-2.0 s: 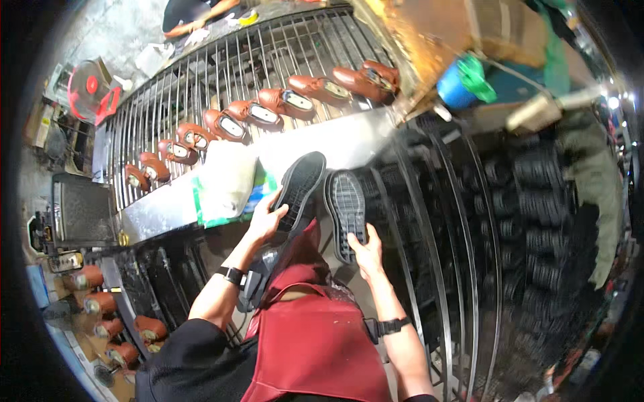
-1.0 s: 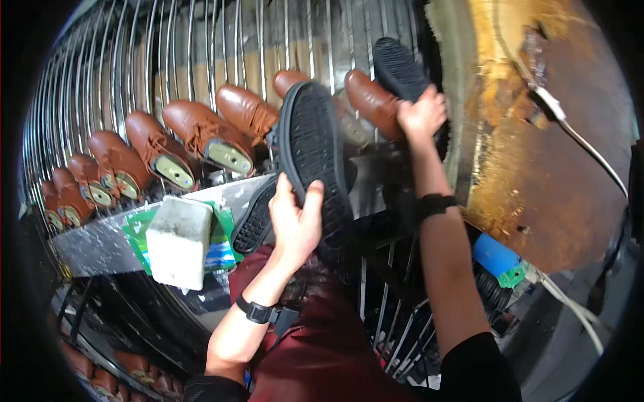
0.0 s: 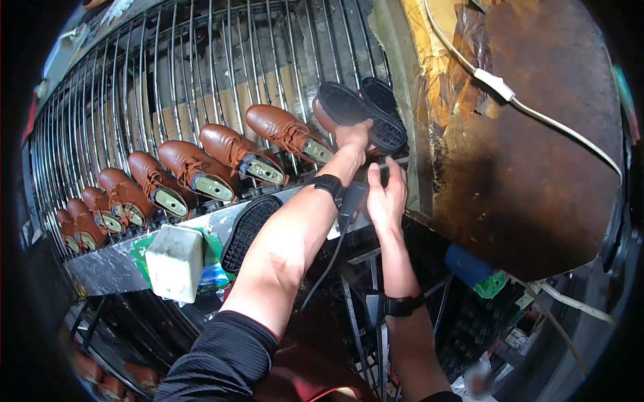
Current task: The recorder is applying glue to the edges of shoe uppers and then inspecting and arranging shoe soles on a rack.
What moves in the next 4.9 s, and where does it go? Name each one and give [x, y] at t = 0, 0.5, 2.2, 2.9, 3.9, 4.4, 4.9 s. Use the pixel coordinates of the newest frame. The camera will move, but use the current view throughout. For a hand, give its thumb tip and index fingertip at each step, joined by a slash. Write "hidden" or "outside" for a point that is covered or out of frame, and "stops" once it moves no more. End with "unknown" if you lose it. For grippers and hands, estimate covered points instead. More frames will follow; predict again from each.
black rubber sole: [250, 233] [259, 219] hidden hidden [250, 150] stops
black rubber sole: hidden [300, 219] hidden hidden [291, 130] stops
black rubber sole: hidden hidden hidden hidden [254, 255] [238, 234] [176, 183]
black rubber sole: hidden hidden hidden hidden [293, 282] [302, 223] [313, 231]
left hand: [365, 118]/[361, 126] [250, 245]/[230, 226] [305, 318]/[307, 316] [338, 332]/[342, 330] [241, 257]/[237, 239] [229, 253]/[222, 252] [171, 186]/[170, 179]
right hand: [373, 164]/[388, 157] [286, 226]/[318, 222] [312, 342]/[310, 341] [330, 356]/[333, 348] [311, 280]/[299, 261] [292, 231]/[331, 230] [282, 246]/[300, 238]

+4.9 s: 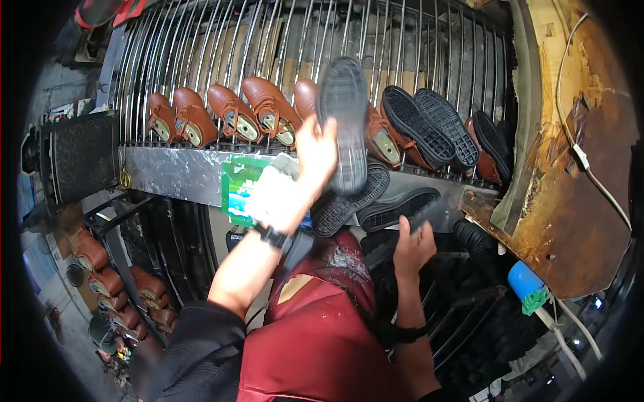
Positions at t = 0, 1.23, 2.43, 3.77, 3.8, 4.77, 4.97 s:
black rubber sole: [343, 123] [327, 113] [327, 113] [327, 113] [327, 113] hidden hidden
black rubber sole: [433, 213] [372, 122] [372, 122] [372, 122] [372, 122] hidden hidden
black rubber sole: [352, 198] [353, 190] [245, 103] hidden hidden hidden hidden
black rubber sole: [394, 209] [373, 217] [277, 95] [254, 106] [254, 106] hidden hidden
black rubber sole: hidden hidden [356, 180] [152, 116] [150, 115] [148, 143] [148, 149]
black rubber sole: hidden hidden [385, 206] [221, 113] [211, 107] [186, 138] [181, 145]
brown leather shoe upper: hidden hidden hidden hidden hidden [150, 290] [144, 275]
left hand: [335, 122]/[331, 117] [340, 221]/[324, 191] [248, 104]/[251, 108] [169, 124]/[167, 117] [162, 116]/[162, 111] [184, 228]/[182, 225] [152, 277]/[141, 284]
right hand: [405, 215]/[419, 215] [392, 183]/[432, 183] [283, 127]/[301, 97] [217, 157]/[244, 126] [202, 140]/[229, 112] unknown

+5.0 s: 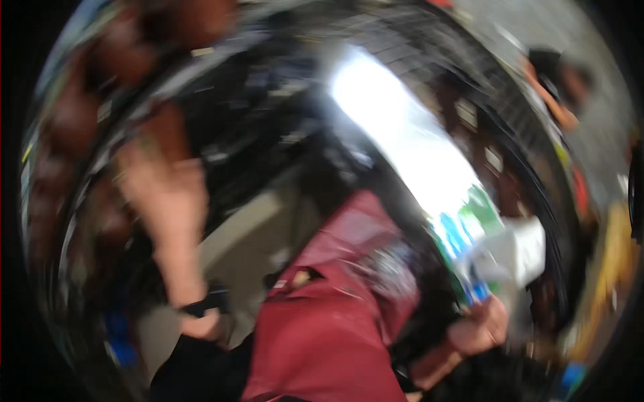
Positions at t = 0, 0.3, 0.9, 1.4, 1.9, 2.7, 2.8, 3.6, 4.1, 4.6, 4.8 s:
white-handled glue brush: [489, 269] [489, 269] [495, 281] [479, 279] [462, 210] [446, 258] [433, 279] [490, 266] [507, 218] [484, 271] [480, 273]
brown leather shoe upper: [161, 141] [148, 144] [358, 190] [385, 217] [390, 218] [399, 219] [400, 219] [430, 217] [461, 168] [422, 200] [415, 219]
left hand: [186, 160]/[151, 138] [146, 120]/[125, 116] [350, 224]/[367, 185] [388, 204]/[397, 199] [391, 208]/[399, 201] [399, 204]/[411, 195] [400, 203]/[413, 194] [421, 190]/[442, 178] [432, 176]/[462, 151] [396, 214]/[407, 178] [390, 227]/[401, 197]
right hand: [492, 299]/[493, 294] [482, 280]/[502, 288] [484, 274]/[486, 274] [472, 278]/[472, 277] [455, 207]/[452, 207] [431, 262]/[432, 257] [413, 282]/[420, 273] [475, 286]/[478, 273] [494, 231]/[499, 218] [479, 269]/[477, 268] [486, 276]/[477, 273]

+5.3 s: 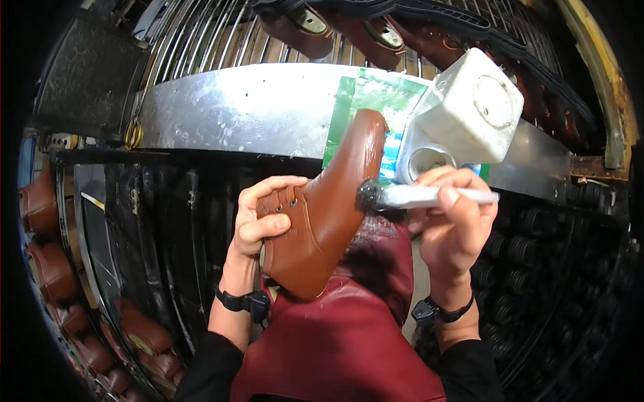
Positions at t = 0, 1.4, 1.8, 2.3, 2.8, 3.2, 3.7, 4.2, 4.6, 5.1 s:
white-handled glue brush: [425, 196] [407, 124] [413, 176] [411, 158] [433, 176] [454, 187] [427, 181] [352, 153] [349, 186] [367, 244]
brown leather shoe upper: [322, 209] [302, 181] [225, 72] [220, 31] [258, 36] stops
brown leather shoe upper: [144, 327] [144, 327] [144, 327] [137, 318] [130, 310] [140, 314] [273, 221] [290, 201] [294, 202] [299, 204]
left hand: [285, 223]/[304, 180] [271, 163]/[293, 145] [212, 67]/[210, 66] [253, 27]/[214, 28] [136, 308]/[131, 321] [133, 312]/[131, 304] [267, 222]/[258, 198] [284, 200]/[278, 186] [285, 195]/[280, 176] [290, 193]/[283, 161]
right hand: [449, 193]/[433, 190] [419, 141]/[408, 128] [430, 169]/[419, 178] [438, 150]/[423, 154] [453, 176]/[445, 159] [452, 184]/[457, 177] [448, 176]/[437, 176] [347, 144]/[345, 147] [350, 180]/[348, 181] [363, 261]/[357, 244]

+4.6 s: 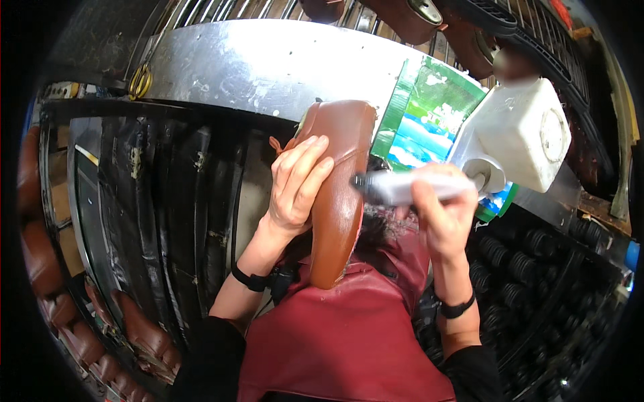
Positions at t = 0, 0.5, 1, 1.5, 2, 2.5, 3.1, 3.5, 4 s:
white-handled glue brush: [413, 187] [436, 257] [443, 287] [455, 159] [484, 198] [477, 232] [435, 279] [450, 282] [480, 327]
brown leather shoe upper: [337, 189] [345, 197] [360, 174] [348, 64] [358, 181] [373, 211] [352, 191] [351, 182] [364, 179]
left hand: [325, 179]/[328, 158] [331, 177]/[339, 142] [335, 146]/[350, 101] [334, 126]/[332, 53] [326, 218]/[325, 165] [338, 223]/[356, 177] [323, 176]/[342, 147] [321, 155]/[344, 131] [319, 153]/[366, 142]
right hand: [417, 181]/[410, 180] [429, 274]/[423, 255] [428, 318]/[450, 283] [453, 164]/[458, 153] [497, 191]/[485, 190] [494, 230]/[481, 229] [436, 290]/[436, 282] [461, 302]/[458, 278] [461, 360]/[492, 311]

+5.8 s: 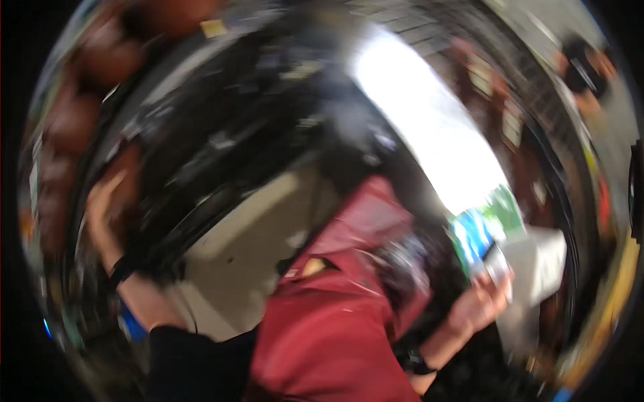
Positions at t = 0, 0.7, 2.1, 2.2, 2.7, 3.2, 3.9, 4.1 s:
white-handled glue brush: [496, 269] [494, 289] [422, 314] [442, 313] [487, 305] [509, 248] [507, 286] [510, 284]
brown leather shoe upper: [121, 186] [487, 234] [498, 231] [501, 239] [523, 232] [568, 182] [499, 251] [513, 258]
left hand: [120, 185]/[118, 179] [403, 192]/[413, 172] [428, 206]/[446, 203] [428, 205]/[447, 201] [441, 191]/[469, 188] [467, 181]/[508, 158] [413, 239]/[434, 213] [428, 239]/[444, 219]
right hand: [508, 280]/[507, 267] [505, 292]/[499, 288] [410, 316]/[421, 310] [432, 316]/[443, 308] [480, 319]/[486, 304] [502, 256]/[511, 245] [522, 295]/[513, 287] [523, 292]/[514, 286]

